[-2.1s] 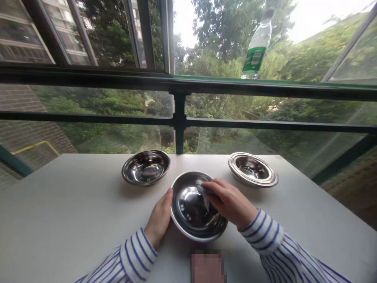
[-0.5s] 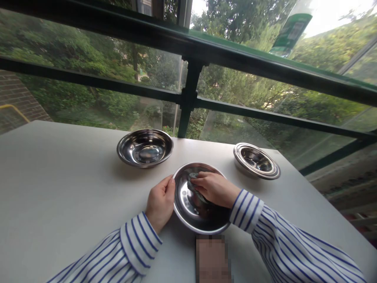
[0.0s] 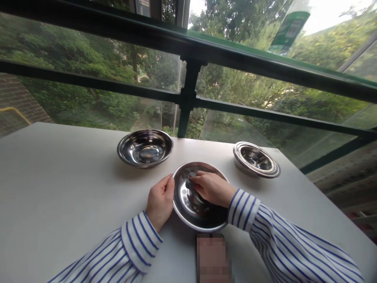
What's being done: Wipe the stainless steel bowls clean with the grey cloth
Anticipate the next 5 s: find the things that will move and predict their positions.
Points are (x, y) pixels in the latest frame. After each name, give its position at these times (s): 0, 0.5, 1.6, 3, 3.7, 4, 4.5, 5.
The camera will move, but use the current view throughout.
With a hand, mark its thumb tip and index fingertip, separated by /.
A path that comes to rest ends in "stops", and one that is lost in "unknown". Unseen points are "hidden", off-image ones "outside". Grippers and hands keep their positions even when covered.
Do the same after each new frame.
grey cloth: (195, 185) (186, 197) (196, 181) (196, 181) (190, 196) (196, 182) (192, 179) (189, 202)
right hand: (193, 186)/(190, 186) (189, 205)/(188, 206) (195, 183)/(195, 185) (194, 184)/(192, 183) (195, 203)/(193, 204) (196, 185)/(194, 186) (191, 182)/(189, 181) (195, 211)/(190, 213)

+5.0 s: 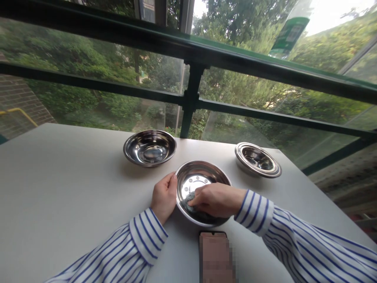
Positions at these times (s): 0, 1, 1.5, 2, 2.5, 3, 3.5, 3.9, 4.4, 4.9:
grey cloth: (192, 201) (198, 205) (196, 199) (196, 190) (191, 187) (186, 191) (187, 200) (189, 184) (182, 187) (184, 198)
right hand: (197, 209)/(192, 212) (204, 210)/(194, 213) (202, 207)/(189, 198) (197, 194)/(195, 192) (193, 192)/(191, 191) (191, 194)/(187, 192) (192, 204)/(186, 202) (192, 187)/(188, 184) (189, 190)/(185, 189) (190, 205)/(185, 205)

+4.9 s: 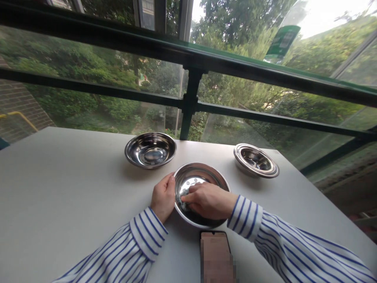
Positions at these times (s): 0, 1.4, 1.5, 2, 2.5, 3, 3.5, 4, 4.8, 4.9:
grey cloth: (185, 200) (196, 200) (196, 200) (193, 191) (189, 195) (184, 200) (188, 200) (189, 189) (196, 198) (197, 196)
left hand: (175, 176)/(182, 174) (173, 174)/(177, 178) (175, 174)/(179, 175) (177, 175)/(181, 174) (176, 176)/(180, 173) (175, 176)/(180, 173) (176, 177)/(181, 174) (176, 177)/(181, 174) (173, 177)/(175, 177) (171, 177)/(173, 183)
right hand: (191, 206)/(185, 206) (201, 208)/(189, 210) (202, 210)/(189, 211) (195, 194)/(192, 193) (192, 199)/(189, 198) (188, 206)/(185, 204) (190, 203)/(185, 201) (192, 193)/(188, 190) (200, 203)/(194, 205) (200, 200)/(193, 203)

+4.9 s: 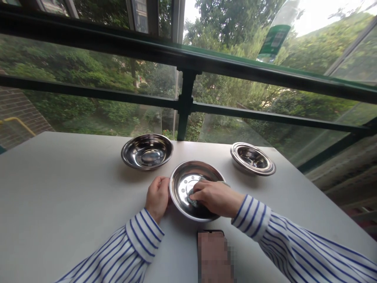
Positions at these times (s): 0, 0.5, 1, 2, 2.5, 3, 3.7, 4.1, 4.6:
stainless steel bowl: (198, 191) (196, 191) (199, 197) stops
grey cloth: (195, 196) (200, 186) (197, 189) (186, 195) (183, 203) (187, 186) (178, 189) (177, 191) (182, 184)
left hand: (169, 178)/(171, 184) (169, 174)/(173, 186) (172, 174)/(177, 181) (174, 177)/(180, 178) (173, 178)/(178, 183) stops
right hand: (199, 200)/(192, 203) (202, 201)/(192, 206) (197, 199)/(193, 203) (190, 200)/(187, 199) (186, 209)/(184, 209) (189, 190)/(187, 190) (184, 194)/(182, 193) (185, 195)/(183, 196) (189, 188)/(185, 186)

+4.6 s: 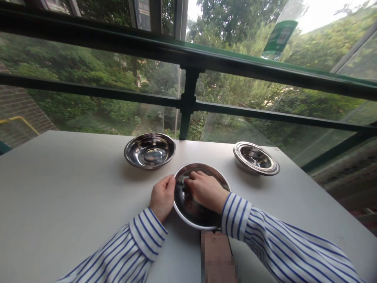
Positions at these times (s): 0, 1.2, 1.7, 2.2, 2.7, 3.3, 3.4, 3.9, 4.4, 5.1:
grey cloth: (184, 184) (180, 193) (179, 195) (186, 185) (184, 205) (199, 200) (195, 201) (189, 204) (188, 197) (194, 207)
right hand: (191, 188)/(187, 186) (186, 197)/(185, 198) (187, 198)/(184, 199) (191, 187)/(187, 185) (189, 206)/(184, 207) (205, 203)/(201, 208) (201, 205)/(197, 209) (195, 203)/(191, 205) (191, 199)/(187, 200) (200, 209)/(190, 214)

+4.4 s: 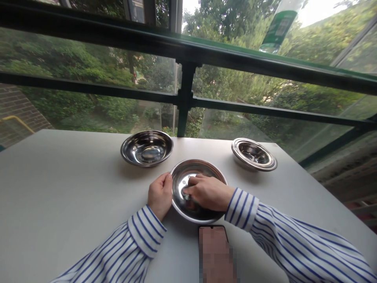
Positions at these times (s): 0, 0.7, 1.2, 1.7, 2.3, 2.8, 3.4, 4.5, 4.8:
grey cloth: (187, 194) (192, 203) (185, 189) (186, 204) (195, 179) (195, 178) (182, 203) (195, 184) (193, 183)
right hand: (190, 196)/(186, 197) (199, 206)/(188, 210) (189, 191)/(186, 193) (191, 205)/(189, 208) (198, 180)/(200, 184) (198, 180)/(199, 183) (188, 204)/(183, 204) (195, 189)/(196, 190) (193, 188)/(193, 188)

